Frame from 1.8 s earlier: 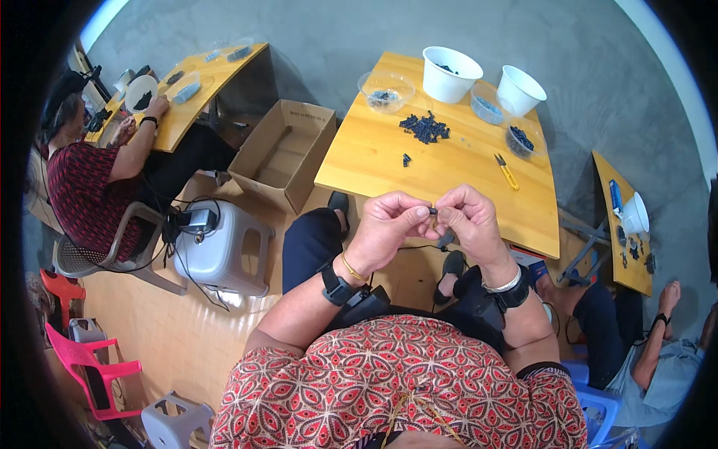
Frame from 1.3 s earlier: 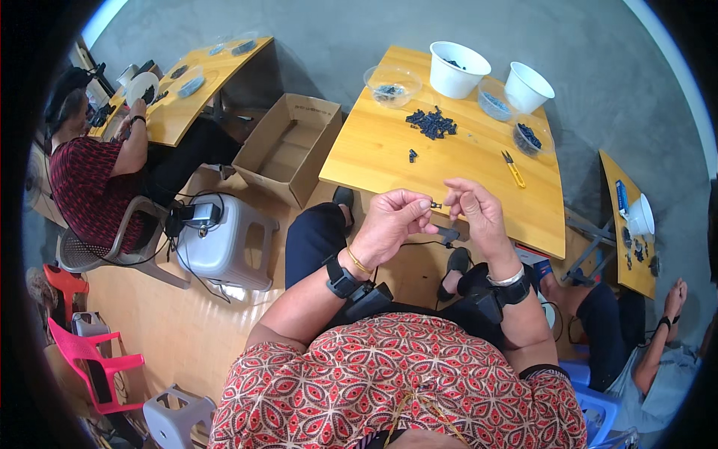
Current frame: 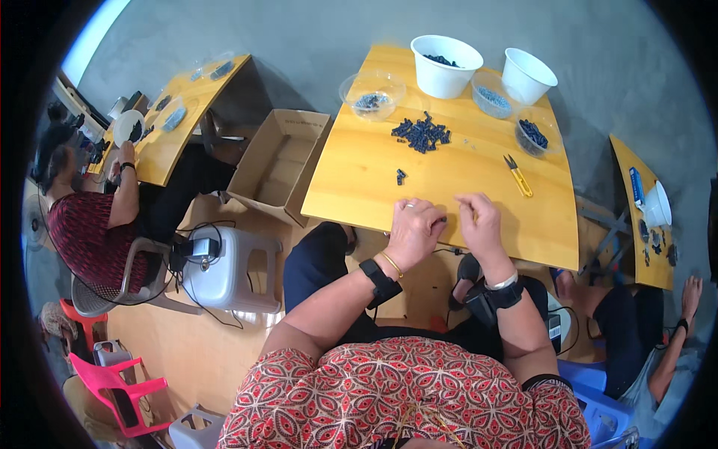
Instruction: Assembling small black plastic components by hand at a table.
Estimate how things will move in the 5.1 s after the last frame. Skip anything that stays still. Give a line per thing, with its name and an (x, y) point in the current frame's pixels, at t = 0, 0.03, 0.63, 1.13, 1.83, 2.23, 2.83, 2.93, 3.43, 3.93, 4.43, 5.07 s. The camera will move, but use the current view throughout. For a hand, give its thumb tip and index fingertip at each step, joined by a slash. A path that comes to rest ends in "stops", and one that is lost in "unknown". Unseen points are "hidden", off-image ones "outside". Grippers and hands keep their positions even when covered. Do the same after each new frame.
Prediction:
small black plastic connector: hidden hidden hidden (441, 218) (453, 229) (452, 226) hidden hidden hidden hidden hidden hidden
small black plastic sleeve: (402, 173) (402, 173) (402, 173) (402, 173) (402, 173) (402, 173) (402, 173) (402, 173) (402, 173) (419, 175) hidden hidden
left hand: (438, 226)/(438, 223) (438, 225)/(438, 224) (432, 229)/(431, 232) (436, 223)/(431, 226) (438, 231)/(440, 236) (436, 231)/(441, 231) (409, 217)/(416, 220) (402, 214)/(407, 217) (378, 204)/(384, 200) (396, 201)/(397, 190) (408, 200)/(415, 193) (414, 211)/(420, 212)
right hand: (458, 210)/(454, 205) (460, 200)/(455, 195) (440, 191)/(435, 188) (451, 182)/(445, 181) (461, 234)/(459, 228) (460, 235)/(457, 225) (540, 131)/(546, 119) (494, 158)/(495, 148) (417, 173)/(408, 166) (421, 186)/(418, 179) (416, 193)/(413, 191) (476, 152)/(479, 150)

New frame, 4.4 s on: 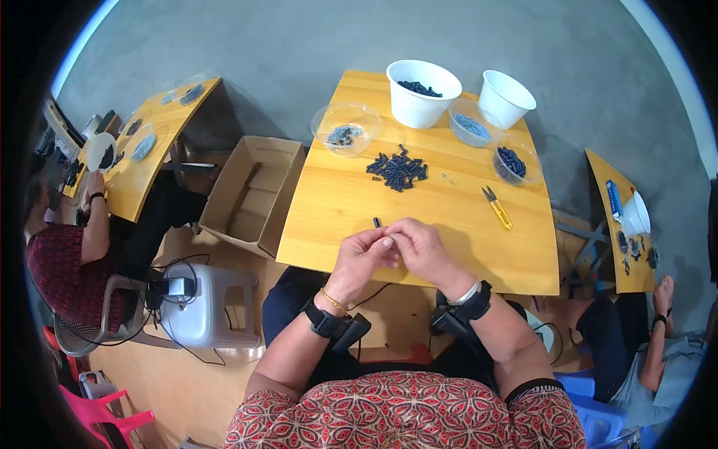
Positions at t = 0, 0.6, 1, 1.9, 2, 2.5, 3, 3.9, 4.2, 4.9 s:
left hand: (387, 242)/(393, 234) (393, 254)/(399, 254) (396, 249)/(401, 247) (386, 275)/(394, 271) (386, 277)/(395, 273) (389, 302)/(401, 290) (398, 304)/(408, 291) (394, 300)/(408, 287) (392, 301)/(401, 288) (402, 299)/(409, 290)
right hand: (395, 236)/(392, 234) (453, 182)/(456, 180) (459, 205)/(455, 198) (448, 238)/(446, 235) (449, 237)/(447, 235) (438, 289)/(438, 282) (418, 296)/(416, 293) (423, 291)/(421, 290) (425, 294)/(424, 292) (425, 296)/(419, 299)

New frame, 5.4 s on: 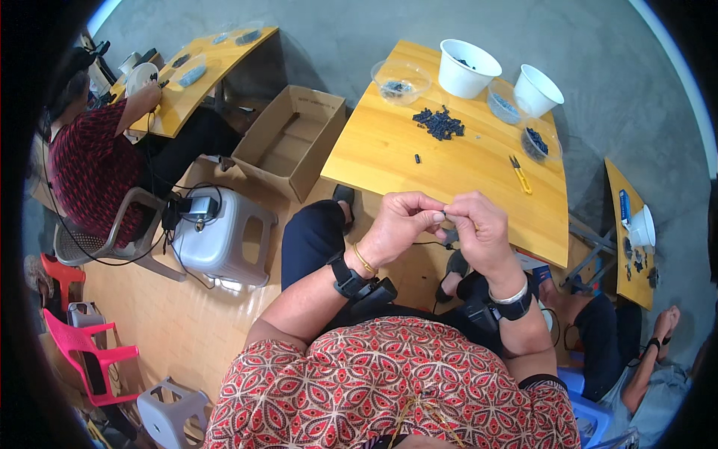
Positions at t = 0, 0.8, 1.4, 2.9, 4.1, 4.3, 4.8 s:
small black plastic sleeve: (442, 212) (423, 198) (411, 190) (433, 194) hidden hidden (450, 222)
small black plastic insert: hidden hidden hidden (461, 189) hidden hidden (456, 223)
left hand: (437, 217)/(444, 213) (434, 215)/(437, 213) (406, 195)/(410, 191) (424, 200)/(433, 194) (439, 240)/(446, 244) (439, 227)/(447, 228) (441, 224)/(447, 222)
right hand: (454, 217)/(449, 214) (437, 237)/(440, 192) (459, 143)/(459, 140) (465, 192)/(460, 187) (465, 259)/(459, 259) (460, 246)/(452, 239) (459, 229)/(457, 223)

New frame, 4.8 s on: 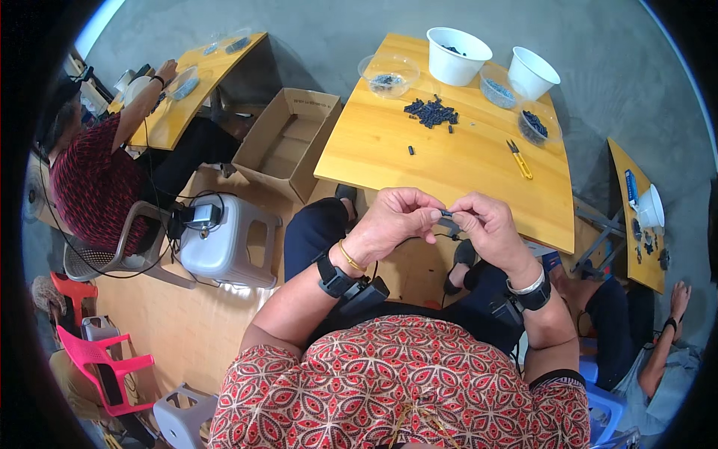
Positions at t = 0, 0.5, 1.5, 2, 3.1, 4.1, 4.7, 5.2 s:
small black plastic sleeve: (444, 212) (442, 187) hidden hidden (441, 176) (465, 214) (469, 196) hidden
small black plastic insert: (450, 213) (446, 190) hidden hidden hidden (471, 212) (475, 197) hidden
left hand: (435, 215)/(441, 213) (440, 190)/(444, 188) (439, 193)/(440, 193) (440, 194)/(440, 195) (444, 187)/(439, 187) (450, 219)/(452, 226) (429, 206)/(432, 214) (401, 176)/(404, 184)
right hand: (454, 219)/(452, 213) (450, 200)/(449, 196) (452, 157)/(447, 153) (453, 157)/(447, 152) (459, 176)/(458, 169) (471, 213)/(468, 207) (467, 202)/(467, 195) (494, 132)/(496, 126)

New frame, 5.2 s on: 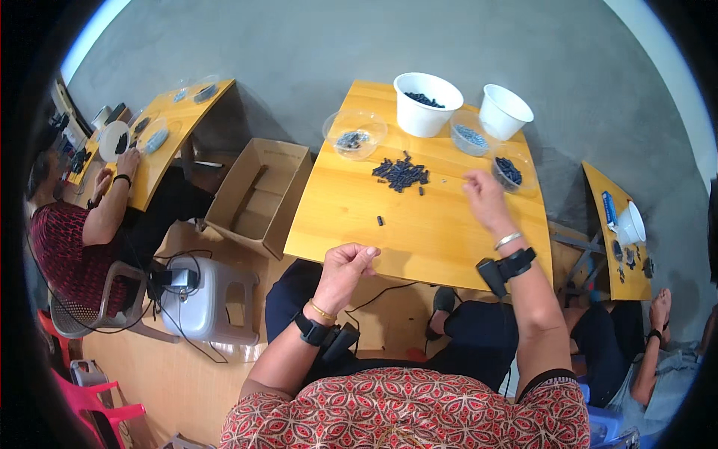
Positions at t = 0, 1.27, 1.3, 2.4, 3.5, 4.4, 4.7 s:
small black plastic sleeve: (380, 220) (380, 220) (380, 220) (384, 220) (387, 234) stops
left hand: (372, 251)/(376, 258) (369, 245)/(370, 250) (369, 245)/(370, 250) (382, 228)/(375, 227) (385, 239)/(380, 240) (389, 239)/(384, 239) (388, 235)/(385, 236)
right hand: (468, 188)/(469, 181) (383, 185)/(384, 183) (383, 185)/(383, 183) (436, 211)/(437, 209) (461, 220)/(459, 213) (439, 216)/(437, 211) (442, 220)/(445, 220)

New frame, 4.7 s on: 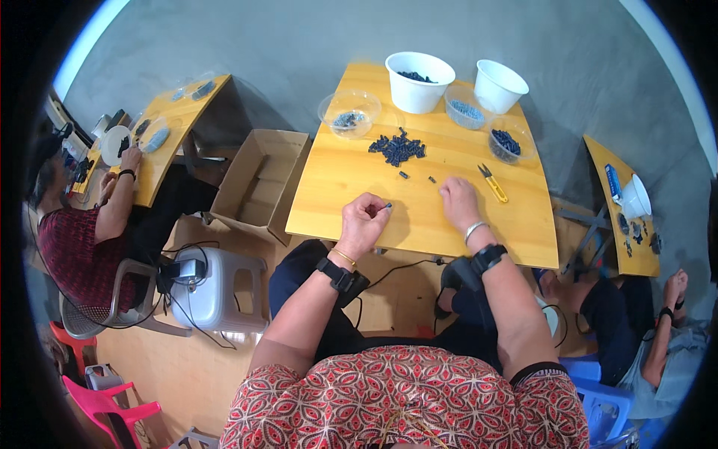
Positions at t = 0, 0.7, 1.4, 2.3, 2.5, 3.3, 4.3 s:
small black plastic sleeve: (387, 204) (416, 269) (424, 320) (419, 311) (415, 311) (409, 295) (411, 303)
left hand: (385, 210)/(382, 211) (409, 273)/(409, 263) (419, 318)/(424, 306) (419, 312)/(422, 299) (417, 315)/(423, 303) (410, 301)/(412, 279) (409, 300)/(414, 296)
right hand: (439, 194)/(442, 194) (465, 273)/(455, 266) (466, 308)/(459, 301) (436, 304)/(436, 302) (430, 307)/(429, 303) (442, 297)/(442, 293) (422, 302)/(420, 305)

